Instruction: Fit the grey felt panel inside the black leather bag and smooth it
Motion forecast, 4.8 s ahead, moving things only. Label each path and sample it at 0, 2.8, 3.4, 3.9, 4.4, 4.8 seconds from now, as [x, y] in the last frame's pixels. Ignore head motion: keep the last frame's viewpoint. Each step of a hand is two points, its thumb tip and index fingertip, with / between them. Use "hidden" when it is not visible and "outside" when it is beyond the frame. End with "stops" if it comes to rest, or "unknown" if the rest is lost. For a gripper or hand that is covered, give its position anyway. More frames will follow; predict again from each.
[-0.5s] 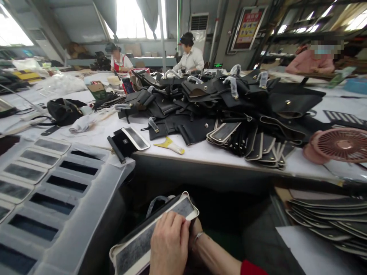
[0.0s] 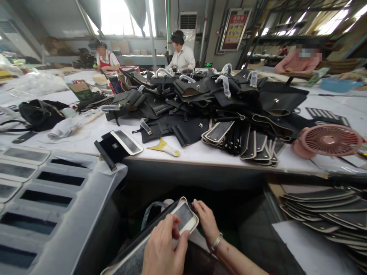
black leather bag with grey felt panel: [148, 243] [147, 247] [147, 246] [148, 258] [149, 252] [148, 248]
left hand: [181, 229]/[180, 230] [183, 228]/[185, 241] [182, 225]/[184, 237] [183, 233]/[187, 238] [169, 256]/[174, 252] [167, 253]/[173, 253]

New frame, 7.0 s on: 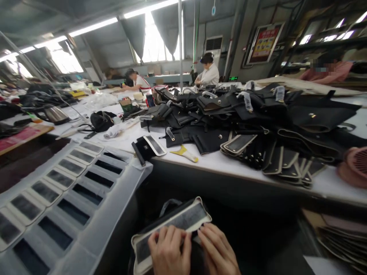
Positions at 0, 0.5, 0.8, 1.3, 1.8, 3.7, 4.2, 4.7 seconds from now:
black leather bag with grey felt panel: [169, 226] [168, 226] [168, 229] [167, 230] [167, 230] [182, 226] [185, 228] [181, 222]
right hand: [210, 247]/[200, 237] [205, 250]/[193, 234] [197, 258]/[185, 240] [184, 267]/[172, 249] [175, 273]/[162, 255] [207, 209]/[201, 217] unknown

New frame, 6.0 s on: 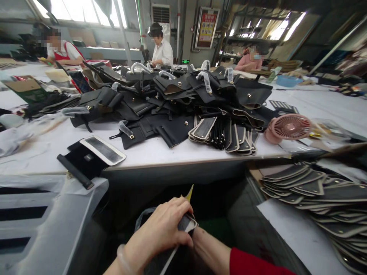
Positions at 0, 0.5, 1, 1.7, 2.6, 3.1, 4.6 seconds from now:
black leather bag with grey felt panel: [166, 254] [166, 239] [164, 241] [166, 240] [165, 240] [165, 240] [152, 270]
yellow forked scraper tool: hidden [182, 190] [200, 201] [203, 236] [199, 236] [198, 237] [178, 244]
left hand: [193, 253]/[192, 219] [204, 204]/[199, 222] [190, 239]/[198, 222] [190, 229]/[197, 199] [189, 227]/[196, 196] [188, 226]/[196, 196] [192, 229]/[190, 195]

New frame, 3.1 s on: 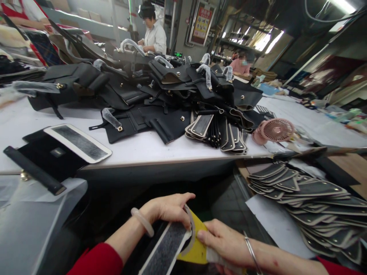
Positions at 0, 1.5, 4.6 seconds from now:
black leather bag with grey felt panel: [163, 251] outside [160, 267]
yellow forked scraper tool: [198, 241] [176, 252] [166, 200]
left hand: [190, 233]/[194, 196] [196, 237]/[190, 197] [183, 217]/[187, 216]
right hand: [200, 233]/[197, 246] [177, 234]/[175, 272] [163, 215]/[165, 212]

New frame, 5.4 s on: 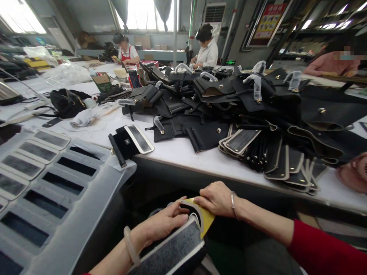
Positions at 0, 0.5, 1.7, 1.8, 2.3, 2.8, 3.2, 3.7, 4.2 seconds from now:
black leather bag with grey felt panel: [169, 251] [173, 249] [167, 266] [163, 269] [164, 266] [165, 263] [167, 269] stops
yellow forked scraper tool: [203, 212] [199, 213] [202, 232] [201, 237] [215, 255] [205, 209] [203, 212] [206, 216] [203, 215]
left hand: [190, 218]/[188, 200] [188, 217]/[190, 199] [189, 222]/[188, 232] [188, 216]/[191, 232] [192, 221]/[197, 219] [192, 226]/[200, 225] [193, 231]/[203, 228] [190, 229]/[199, 222] [194, 226]/[198, 221]
right hand: [195, 200]/[207, 206] [185, 202]/[197, 200] [188, 211]/[201, 219] [188, 214]/[201, 223] [199, 220]/[214, 242] [195, 220]/[192, 212] [192, 223]/[194, 220] [196, 218]/[193, 219] [197, 224]/[193, 218]

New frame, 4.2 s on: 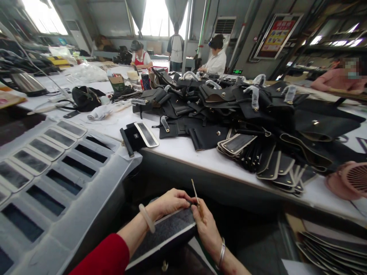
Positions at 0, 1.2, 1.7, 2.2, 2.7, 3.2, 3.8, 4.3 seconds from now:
black leather bag with grey felt panel: [164, 238] hidden hidden [148, 238] [132, 244] [137, 243] [147, 241] [142, 242]
yellow forked scraper tool: [197, 200] [151, 219] [116, 233] [115, 234] [116, 234] [123, 233] [140, 232] [113, 233]
right hand: [192, 205]/[189, 203] [138, 209]/[149, 211] [97, 237]/[114, 226] [93, 246]/[110, 230] [93, 249]/[110, 232] [101, 247]/[116, 231] [119, 227]/[138, 226] [101, 237]/[120, 235]

